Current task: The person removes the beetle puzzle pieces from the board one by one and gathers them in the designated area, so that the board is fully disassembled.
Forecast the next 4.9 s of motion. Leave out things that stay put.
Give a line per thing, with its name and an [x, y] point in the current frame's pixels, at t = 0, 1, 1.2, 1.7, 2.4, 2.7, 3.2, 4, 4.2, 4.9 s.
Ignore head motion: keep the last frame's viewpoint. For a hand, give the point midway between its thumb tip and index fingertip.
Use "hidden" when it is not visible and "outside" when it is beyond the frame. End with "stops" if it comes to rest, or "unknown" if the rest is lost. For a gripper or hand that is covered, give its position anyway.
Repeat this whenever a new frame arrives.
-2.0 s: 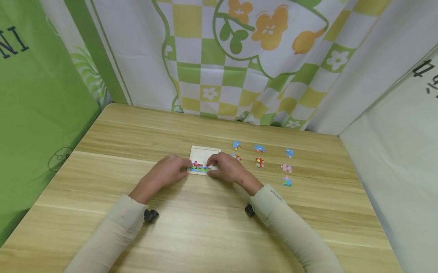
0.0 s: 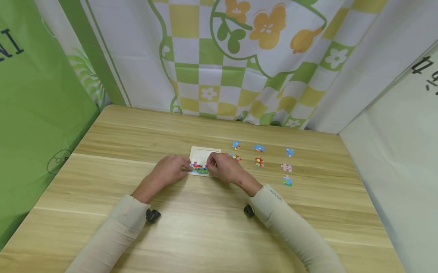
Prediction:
green edge puzzle piece: [203, 170] [240, 175] [248, 177] [257, 177] stops
right hand: [212, 166] [249, 171] [257, 172] [265, 173] [266, 173] [265, 173] [247, 170] [205, 167] [202, 168] [201, 169]

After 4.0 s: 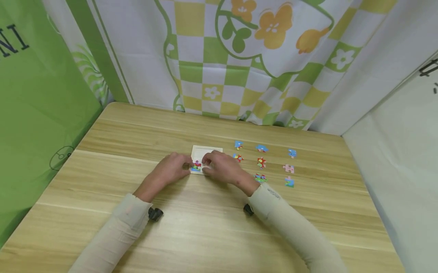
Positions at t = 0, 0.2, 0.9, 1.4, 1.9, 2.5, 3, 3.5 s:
pink and blue corner puzzle piece: [196, 166] [196, 166] [196, 166] [196, 167] [195, 167] [210, 168] [231, 172] hidden
right hand: [207, 166] [204, 167] [203, 169] [204, 169] [204, 165] [218, 166] [238, 169] unknown

